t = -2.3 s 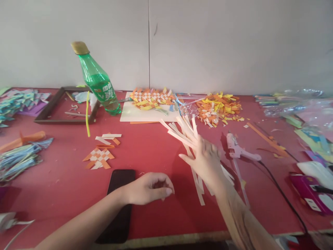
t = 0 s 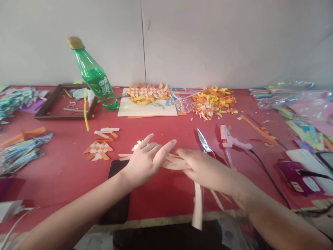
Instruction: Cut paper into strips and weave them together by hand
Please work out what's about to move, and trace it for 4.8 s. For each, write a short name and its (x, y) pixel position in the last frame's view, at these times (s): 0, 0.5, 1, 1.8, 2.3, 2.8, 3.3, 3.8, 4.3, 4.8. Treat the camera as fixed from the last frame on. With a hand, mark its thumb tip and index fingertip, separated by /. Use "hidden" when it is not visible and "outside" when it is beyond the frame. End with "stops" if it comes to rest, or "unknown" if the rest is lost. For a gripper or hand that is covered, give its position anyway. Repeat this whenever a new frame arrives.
bundle of cream paper strips: (180, 162) (220, 135) (219, 141) (197, 140) stops
left hand: (160, 154)/(173, 141) (151, 143)/(157, 131) (148, 146)/(151, 135) (145, 122)/(146, 118) (139, 116)/(143, 110) (140, 109)/(143, 106) (143, 113)/(143, 109) (141, 109)/(144, 110) (141, 112)/(144, 110) (138, 109)/(143, 112)
right hand: (187, 165)/(176, 164) (215, 132)/(219, 135) (221, 143)/(226, 136) (168, 115)/(166, 116) (158, 115)/(154, 113) (157, 112)/(155, 113) (157, 111)/(154, 111) (156, 116)/(153, 112) (156, 109)/(152, 109) (154, 116)/(155, 113)

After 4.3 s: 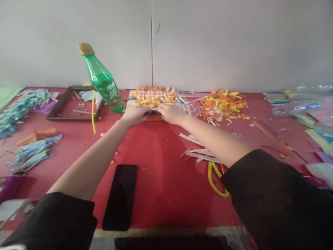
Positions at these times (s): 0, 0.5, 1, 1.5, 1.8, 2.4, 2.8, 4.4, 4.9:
bundle of cream paper strips: (207, 152) (207, 152) (207, 152) (207, 152) (207, 152) (207, 152) (207, 152) (226, 153) (242, 133)
orange paper sheet: hidden (156, 116) (156, 116) (159, 115) (159, 115) (161, 115) (169, 116) (165, 171) (167, 173)
stack of cream and blue paper sheets: (153, 108) (154, 107) (157, 105) (158, 104) (158, 103) (159, 98) (160, 97) (154, 110) (154, 110)
left hand: (147, 116)/(149, 113) (143, 113)/(149, 115) (145, 107)/(152, 109) unknown
right hand: (162, 113)/(158, 113) (160, 120)/(161, 117) (161, 114)/(160, 117) (158, 114)/(161, 116) (158, 115)/(160, 116) (163, 112)/(165, 114) (167, 127)/(169, 129) (218, 155)/(207, 142) (236, 135)/(232, 128)

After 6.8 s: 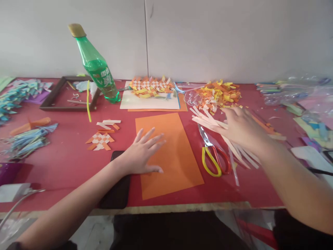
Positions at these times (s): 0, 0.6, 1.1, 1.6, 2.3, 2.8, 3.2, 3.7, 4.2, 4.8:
right hand: (210, 124)/(215, 114) (178, 146)/(184, 135) (188, 137)/(188, 132) (170, 163)/(161, 158) (171, 179)/(161, 165) (169, 182)/(160, 164) (169, 182)/(160, 165) (169, 183)/(160, 166) (169, 182)/(160, 165) (169, 179)/(159, 164)

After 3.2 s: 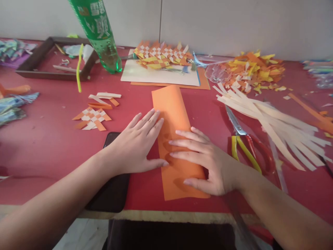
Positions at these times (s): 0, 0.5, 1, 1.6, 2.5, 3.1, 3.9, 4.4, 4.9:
left hand: (167, 162)/(162, 120) (167, 163)/(162, 121) (167, 163)/(163, 122) (167, 162)/(165, 121) (165, 161)/(162, 123) (165, 161)/(162, 123) (164, 159)/(168, 125) (171, 154)/(172, 130) (169, 155)/(168, 130)

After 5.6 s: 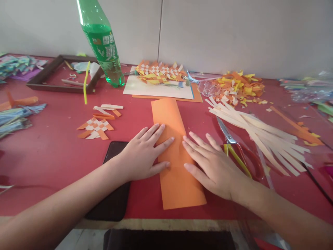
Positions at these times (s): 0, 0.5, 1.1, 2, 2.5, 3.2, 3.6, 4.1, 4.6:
right hand: (187, 163)/(182, 143) (183, 127)/(175, 119) (184, 127)/(175, 117) (183, 123)/(176, 98) (183, 128)/(178, 106) (198, 181)/(192, 154) (195, 171)/(187, 146) (185, 115)/(179, 112) (182, 112)/(176, 99)

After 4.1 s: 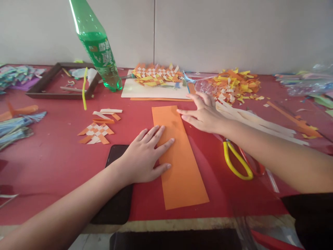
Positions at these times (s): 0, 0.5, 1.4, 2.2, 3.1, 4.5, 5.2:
orange paper sheet: (176, 152) (176, 152) (175, 153) (178, 166) (183, 181) (190, 195) (192, 198)
right hand: (184, 116)/(178, 112) (180, 113)/(173, 100) (199, 176)/(192, 155) (174, 148)/(181, 129) (198, 127)/(195, 127) (183, 141)/(184, 143) (182, 141)/(184, 144)

